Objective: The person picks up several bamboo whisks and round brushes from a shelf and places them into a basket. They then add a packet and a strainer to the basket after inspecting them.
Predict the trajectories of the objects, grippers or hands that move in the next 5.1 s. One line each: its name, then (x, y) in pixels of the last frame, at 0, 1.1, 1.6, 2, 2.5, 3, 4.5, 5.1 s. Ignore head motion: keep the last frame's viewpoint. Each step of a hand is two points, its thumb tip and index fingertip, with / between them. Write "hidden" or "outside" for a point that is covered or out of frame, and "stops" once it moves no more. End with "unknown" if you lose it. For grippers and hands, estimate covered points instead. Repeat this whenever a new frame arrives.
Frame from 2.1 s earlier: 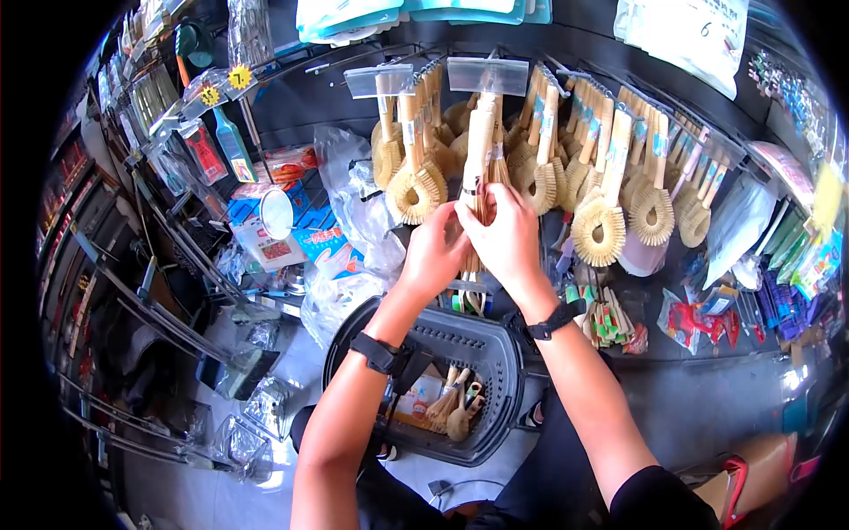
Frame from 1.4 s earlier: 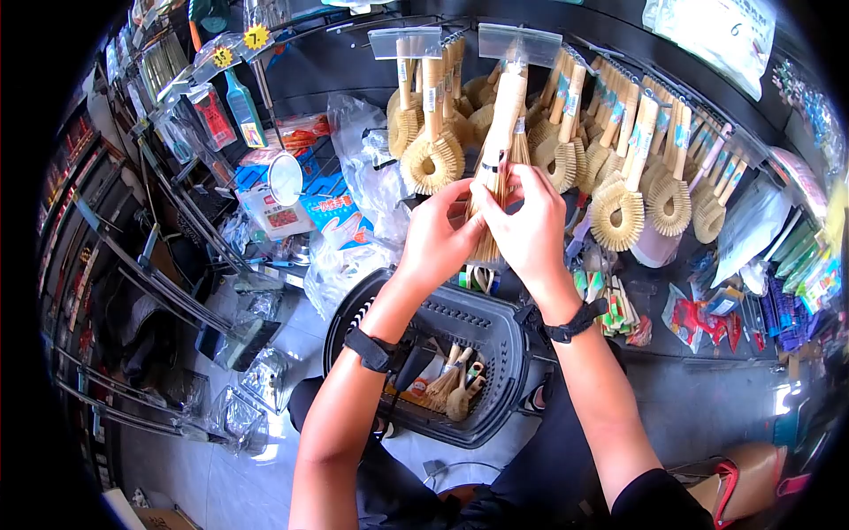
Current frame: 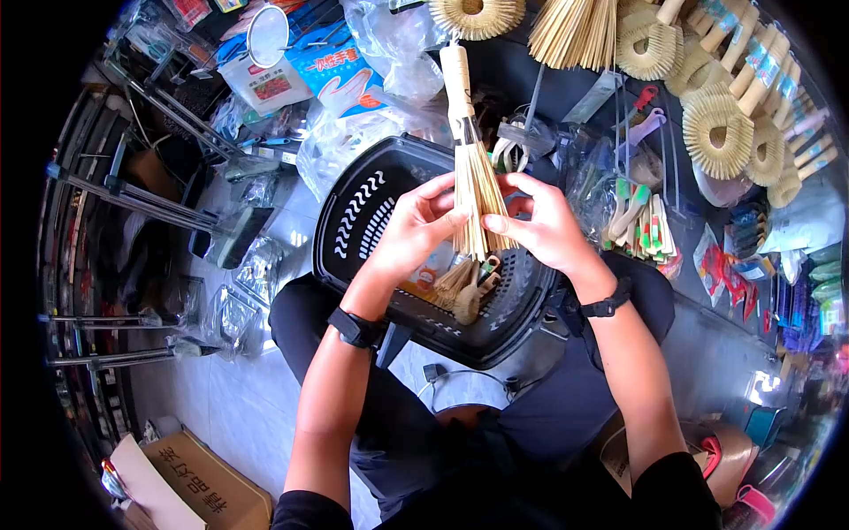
bamboo whisk: (470, 159) (473, 208) (480, 260) (483, 271) (481, 271) (455, 286) stops
black plastic shopping basket: (435, 252) (435, 252) (435, 252) (435, 252) (435, 252) (441, 253) (398, 262) (407, 259)
left hand: (468, 210)/(473, 173) (476, 248)/(479, 227) (487, 291)/(484, 285) (491, 300)/(485, 287) (491, 305)/(483, 289) (493, 318)/(475, 310) (455, 342)/(455, 321) (532, 290)/(535, 284)
right hand: (484, 222)/(485, 192) (483, 234)/(480, 232) (483, 279)/(479, 275) (481, 285)/(488, 273) (479, 291)/(478, 289) (510, 243)/(513, 219) (478, 230)/(489, 192) (508, 229)/(516, 222)

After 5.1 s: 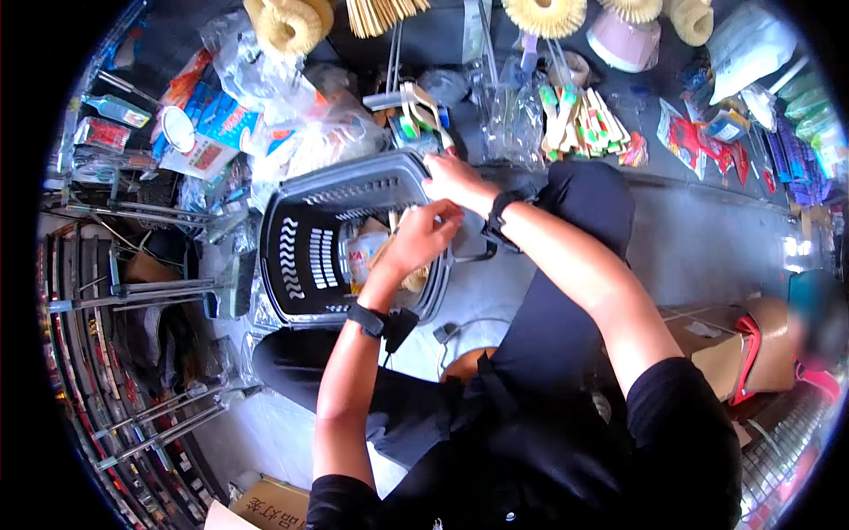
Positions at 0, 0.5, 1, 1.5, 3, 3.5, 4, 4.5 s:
round brush with wooden handle: (287, 20) (287, 20) (268, 19) (257, 25) (234, 67) (310, 169) (307, 180) (302, 185)
left hand: (454, 223)/(458, 217) (320, 101)/(313, 83) (274, 50)/(254, 46) (260, 60)/(247, 50) (252, 88)/(237, 67) (308, 196)/(307, 182) (319, 207)/(301, 190) (315, 191)/(321, 177)
right hand: (425, 180)/(433, 170) (327, 66)/(332, 49) (283, 43)/(298, 6) (263, 42)/(275, 16) (213, 62)/(221, 51) (320, 175)/(322, 170) (325, 189)/(324, 182) (324, 209)/(313, 185)

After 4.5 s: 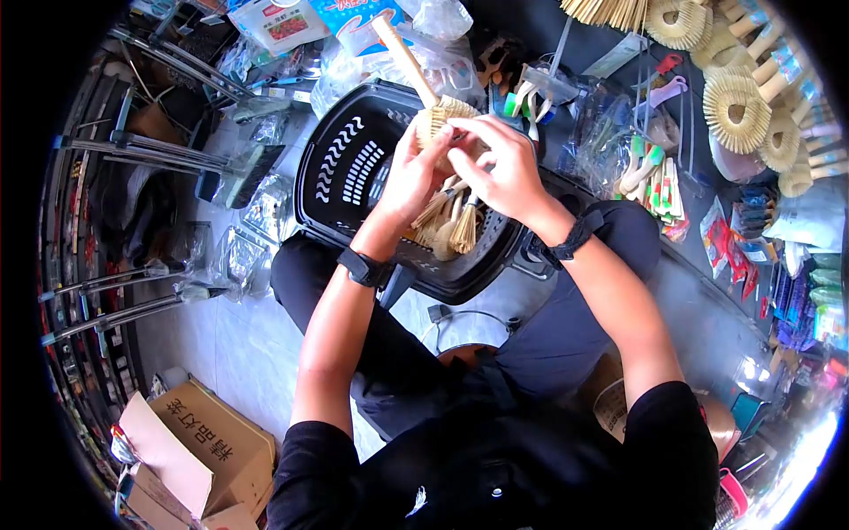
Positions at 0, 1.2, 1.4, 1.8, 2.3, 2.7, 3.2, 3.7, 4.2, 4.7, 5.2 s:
round brush with wooden handle: (442, 117) (457, 129) (448, 135) (432, 126) (433, 131) (440, 125) (432, 118) (434, 112) (434, 110) (440, 112) (433, 129)
left hand: (448, 129)/(455, 117) (447, 137)/(438, 111) (429, 122)/(456, 125) (441, 148)/(453, 124) (426, 137)/(438, 126) (425, 130)/(436, 122) (423, 131)/(427, 115) (423, 136)/(419, 112) (416, 129)/(416, 114) (418, 129)/(419, 108) (427, 136)/(430, 113)
right hand: (454, 156)/(454, 124) (462, 134)/(462, 134) (449, 144)/(454, 136) (453, 135)/(456, 114) (456, 127)/(454, 123) (450, 137)/(443, 119) (457, 131)/(445, 120) (462, 121)/(452, 110) (467, 119)/(460, 113) (465, 123)/(461, 118) (449, 153)/(451, 132)

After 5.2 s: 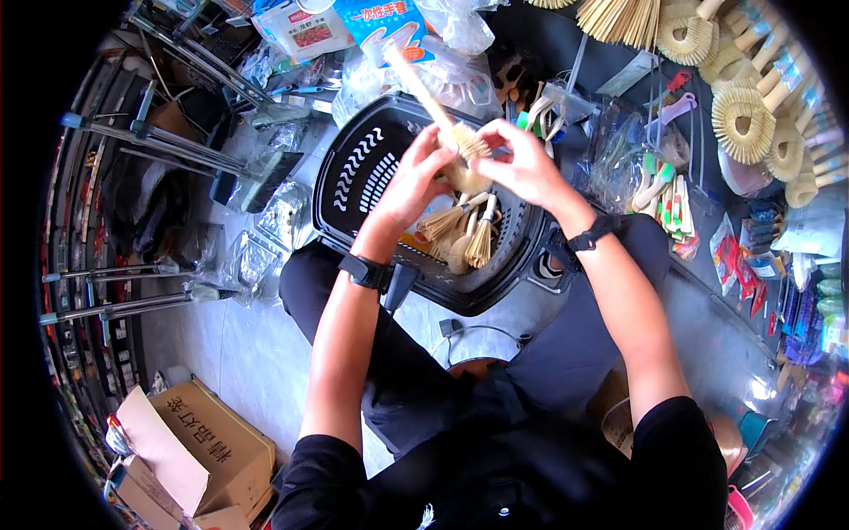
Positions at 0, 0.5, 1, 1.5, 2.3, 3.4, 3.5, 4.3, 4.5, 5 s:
round brush with wooden handle: (456, 139) (464, 175) (478, 214) (466, 235) (460, 243) stops
bamboo whisk: (620, 19) (620, 19) (620, 19) (620, 19) (620, 19) outside outside (605, 9) (561, 46) (484, 127)
left hand: (450, 146)/(452, 124) (463, 160)/(490, 167) (474, 210)/(474, 204) (468, 235)/(467, 231) (480, 218)/(481, 193) (517, 201)/(508, 169) (503, 183)/(502, 171) (474, 149)/(481, 143) (476, 142)/(478, 124) (483, 168)/(482, 137)
right hand: (471, 163)/(473, 143) (456, 206)/(458, 144) (477, 209)/(481, 199) (483, 238)/(485, 234) (698, 407)/(734, 458) outside outside (577, 23)/(615, 14) (531, 69)/(566, 50) (484, 146)/(485, 132)

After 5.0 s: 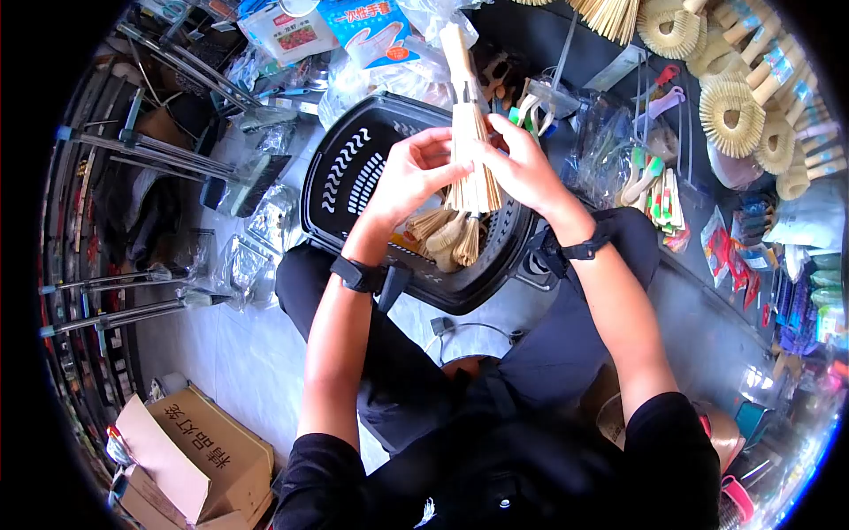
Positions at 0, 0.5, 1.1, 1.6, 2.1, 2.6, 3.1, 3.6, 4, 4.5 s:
bamboo whisk: (468, 126) (465, 140) (456, 133) (444, 148) (461, 159) (448, 145) (448, 145) (433, 151) (460, 209) (471, 229)
left hand: (467, 168)/(466, 137) (455, 155)/(463, 142) (412, 130)/(436, 115) (437, 148)/(435, 123) (456, 185)/(462, 148) (455, 166)/(443, 135) (454, 161)/(443, 131) (426, 132)/(428, 132) (470, 213)/(453, 189) (473, 241)/(477, 230)
right hand: (467, 146)/(469, 131) (480, 142)/(476, 126) (463, 167)/(470, 162) (452, 184)/(446, 167) (459, 183)/(453, 156) (490, 153)/(457, 116) (500, 142)/(473, 103) (449, 186)/(449, 187) (469, 220)/(463, 222) (465, 247)/(470, 251)

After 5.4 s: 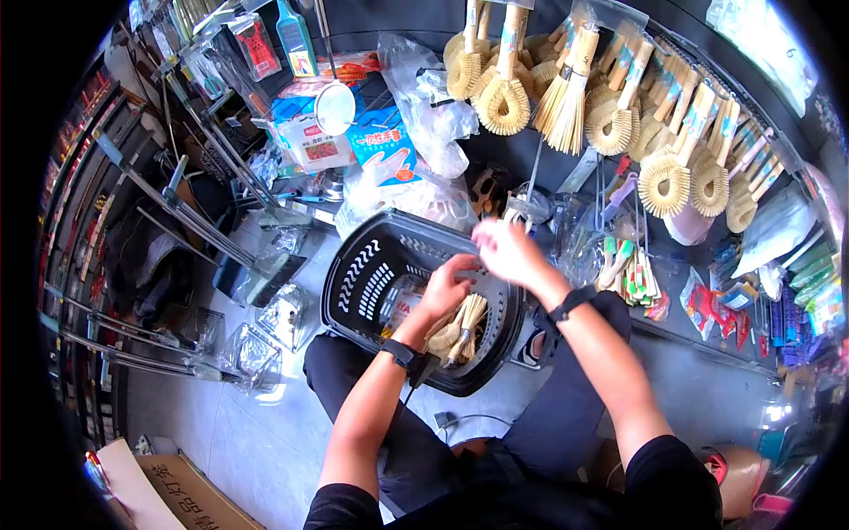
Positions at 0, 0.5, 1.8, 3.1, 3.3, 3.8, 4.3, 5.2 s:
round brush with wooden handle: (503, 93) (501, 95) (496, 92) (469, 245) (467, 259) (466, 248) (463, 254) (461, 258)
left hand: (467, 284)/(475, 259) (458, 250)/(472, 249) (488, 121)/(474, 94) (471, 260)/(467, 241) (478, 276)/(472, 250) (468, 268)/(464, 245) stops
right hand: (486, 240)/(478, 238) (500, 105)/(513, 101) (490, 101)/(499, 81) (472, 250)/(467, 238) (475, 274)/(465, 248) (477, 253)/(466, 234) (469, 266)/(459, 245) (469, 268)/(459, 247)

